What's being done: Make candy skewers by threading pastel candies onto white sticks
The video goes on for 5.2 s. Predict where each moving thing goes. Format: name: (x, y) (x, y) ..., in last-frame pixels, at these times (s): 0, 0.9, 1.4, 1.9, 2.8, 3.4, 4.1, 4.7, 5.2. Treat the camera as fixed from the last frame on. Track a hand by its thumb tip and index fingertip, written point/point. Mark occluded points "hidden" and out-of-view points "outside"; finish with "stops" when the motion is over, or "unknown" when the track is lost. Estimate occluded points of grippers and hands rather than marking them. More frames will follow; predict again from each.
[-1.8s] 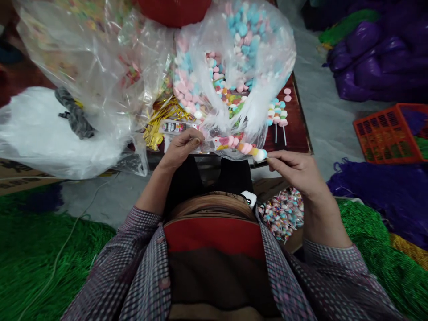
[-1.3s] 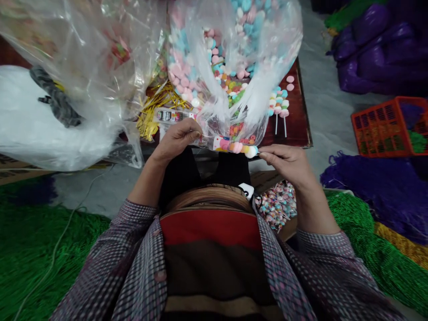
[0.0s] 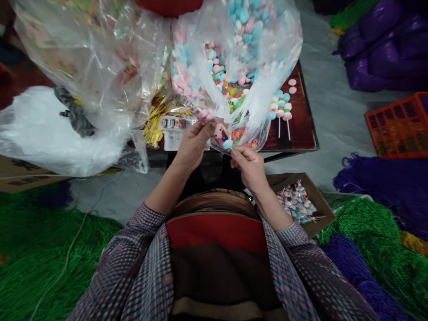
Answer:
pink-topped candy skewer: (217, 133) (204, 131) (194, 138) (197, 133) (207, 112) (201, 118) (226, 133) (182, 123) (138, 118)
clear printed candy wrapper: (207, 122) (190, 110) (184, 126) (190, 125) (207, 112) (201, 115) (226, 133) (182, 120) (136, 114)
left hand: (212, 119)/(219, 124) (207, 114)/(212, 126) (171, 102)/(197, 104) (202, 121)/(214, 127) (208, 137)/(213, 137) (223, 131)/(226, 135) (223, 148)/(218, 150) (184, 135)/(182, 145) (146, 125)/(153, 140)
right hand: (230, 151)/(225, 150) (219, 153)/(215, 153) (217, 159)/(211, 163) (212, 156)/(210, 161) (220, 153)/(220, 157) (214, 158)/(215, 163) (212, 131)/(217, 125) (179, 117)/(182, 116) (179, 112)/(181, 112)

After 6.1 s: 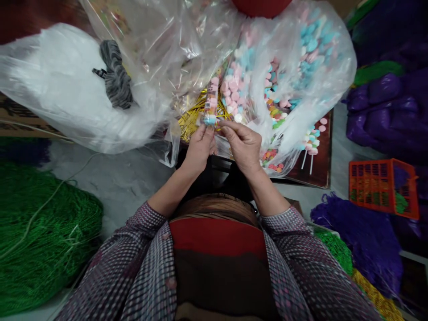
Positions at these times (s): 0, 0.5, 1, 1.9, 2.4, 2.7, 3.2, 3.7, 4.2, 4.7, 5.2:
pink-topped candy skewer: (211, 107) (232, 114) (249, 122) (259, 132) (257, 127) (253, 127) (270, 132) (254, 144) (252, 186) (310, 202) hidden
clear printed candy wrapper: (212, 103) (233, 110) (251, 119) (261, 129) (261, 125) (255, 124) (273, 129) (254, 142) (251, 188) (310, 200) hidden
gold twist tie: (217, 127) (230, 133) (236, 138) (246, 146) (244, 141) (246, 143) (263, 145) (248, 152) (266, 168) hidden hidden
left hand: (216, 119)/(213, 131) (232, 129)/(225, 140) unknown
right hand: (223, 126)/(219, 126) (238, 135)/(237, 139) (243, 144)/(238, 148) (248, 144)/(246, 152) (248, 142)/(243, 149) (248, 145)/(243, 151) (272, 138)/(262, 143) (259, 152)/(251, 156) (273, 159)/(261, 163) (318, 209)/(308, 208) unknown

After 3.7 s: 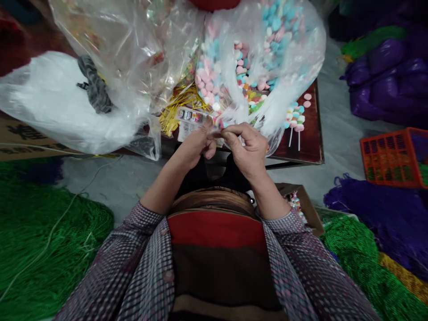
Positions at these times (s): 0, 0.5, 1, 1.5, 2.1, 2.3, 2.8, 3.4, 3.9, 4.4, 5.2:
pink-topped candy skewer: (221, 124) (229, 166) (304, 180) hidden hidden hidden hidden hidden hidden hidden hidden
clear printed candy wrapper: (221, 122) (228, 167) (303, 178) hidden hidden hidden hidden hidden hidden hidden hidden
gold twist tie: (218, 133) (241, 146) hidden hidden hidden hidden hidden hidden hidden hidden hidden
clear printed candy wrapper: hidden hidden hidden hidden (196, 116) (196, 116) (200, 118) (231, 131) (238, 142) stops
left hand: (217, 116)/(215, 141) (236, 159)/(247, 157) (255, 166)/(277, 147) (245, 147)/(256, 137) (235, 154)/(244, 152) (216, 130)/(220, 133) (204, 117)/(204, 119) (230, 131)/(226, 134) (235, 147)/(230, 149) (232, 138)/(219, 148) (232, 134)/(223, 146)
right hand: (226, 130)/(222, 137) (245, 137)/(239, 144) (312, 186)/(303, 186) unknown

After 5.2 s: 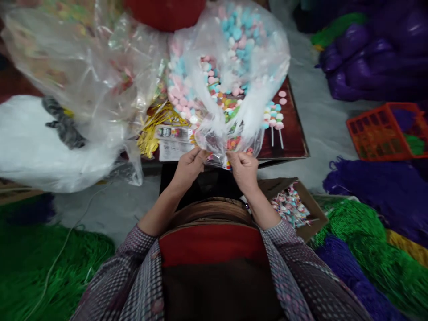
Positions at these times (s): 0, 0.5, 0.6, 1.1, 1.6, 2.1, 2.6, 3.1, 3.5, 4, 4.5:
clear printed candy wrapper: (215, 158) (220, 152) (215, 149) (216, 145) (216, 141) (219, 149) (217, 149) (211, 145) (198, 151) (217, 157) (217, 159)
blue-topped candy skewer: (279, 119) (279, 119) (279, 119) (282, 117) (280, 124) (237, 148) (227, 149) (226, 145) (256, 150) (223, 123) (223, 116)
left hand: (210, 149)/(206, 160) (209, 144)/(204, 157) (204, 141)/(200, 152) (206, 140)/(201, 151) (205, 137)/(203, 140) (222, 146)/(220, 129) (211, 142)/(213, 132) (199, 136)/(201, 129) (178, 142)/(187, 147) (207, 149)/(208, 151) (212, 152)/(207, 162)
right hand: (227, 151)/(237, 168) (253, 141)/(255, 155) (273, 132)/(269, 139) (290, 133)/(284, 136) (290, 145)/(281, 144) (255, 162)/(250, 159) (243, 167)/(237, 168) (240, 167)/(235, 158) (269, 169)/(266, 161) (236, 148)/(230, 143) (232, 145)/(226, 139)

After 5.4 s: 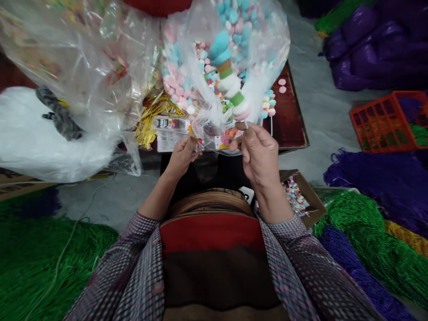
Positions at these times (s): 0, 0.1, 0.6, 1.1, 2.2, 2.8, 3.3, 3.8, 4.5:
clear printed candy wrapper: (211, 142) (211, 144) (192, 132) (194, 135) (199, 141) (200, 140) stops
blue-topped candy skewer: (231, 86) (230, 88) (264, 114) (234, 144) (237, 148) (239, 144) (239, 140) (238, 146) (236, 149)
left hand: (196, 135)/(198, 148) (200, 137)/(198, 150) (179, 123)/(181, 149) (182, 127)/(184, 150) (185, 128)/(185, 147) (186, 127)/(184, 146) (188, 122)/(188, 145) (186, 122)/(187, 147) (191, 128)/(189, 140)
right hand: (249, 129)/(233, 123) (245, 130)/(228, 126) (268, 146)/(258, 144) (258, 160)/(252, 156) (264, 158)/(258, 156) (264, 155)/(260, 153) (261, 155)/(257, 153) (260, 159)/(256, 157) (258, 163)/(252, 161)

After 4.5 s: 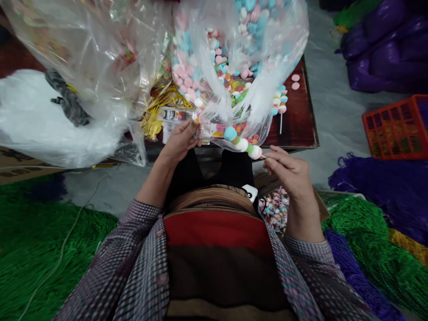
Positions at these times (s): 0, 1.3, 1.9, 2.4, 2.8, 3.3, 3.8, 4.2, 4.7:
clear printed candy wrapper: (210, 130) (216, 134) (218, 137) (217, 136) (214, 136) (203, 128) (204, 128) (208, 130) (210, 136)
blue-topped candy skewer: (243, 144) (253, 101) (252, 110) (232, 126) (228, 126) (255, 123) (241, 137) (239, 140) (233, 143)
left hand: (199, 120)/(196, 133) (203, 125)/(198, 137) (209, 126)/(201, 140) (210, 127)/(202, 139) (208, 125)/(200, 139) (196, 115)/(188, 133) (195, 114)/(188, 133) (195, 120)/(191, 133) (207, 124)/(197, 138)
right hand: (265, 160)/(259, 158) (232, 131)/(233, 131) (233, 138)/(234, 141) (228, 144)/(228, 151) (224, 145)/(221, 147) (258, 147)/(246, 146) (258, 156)/(248, 154) (256, 157)/(248, 153) (250, 156)/(245, 151)

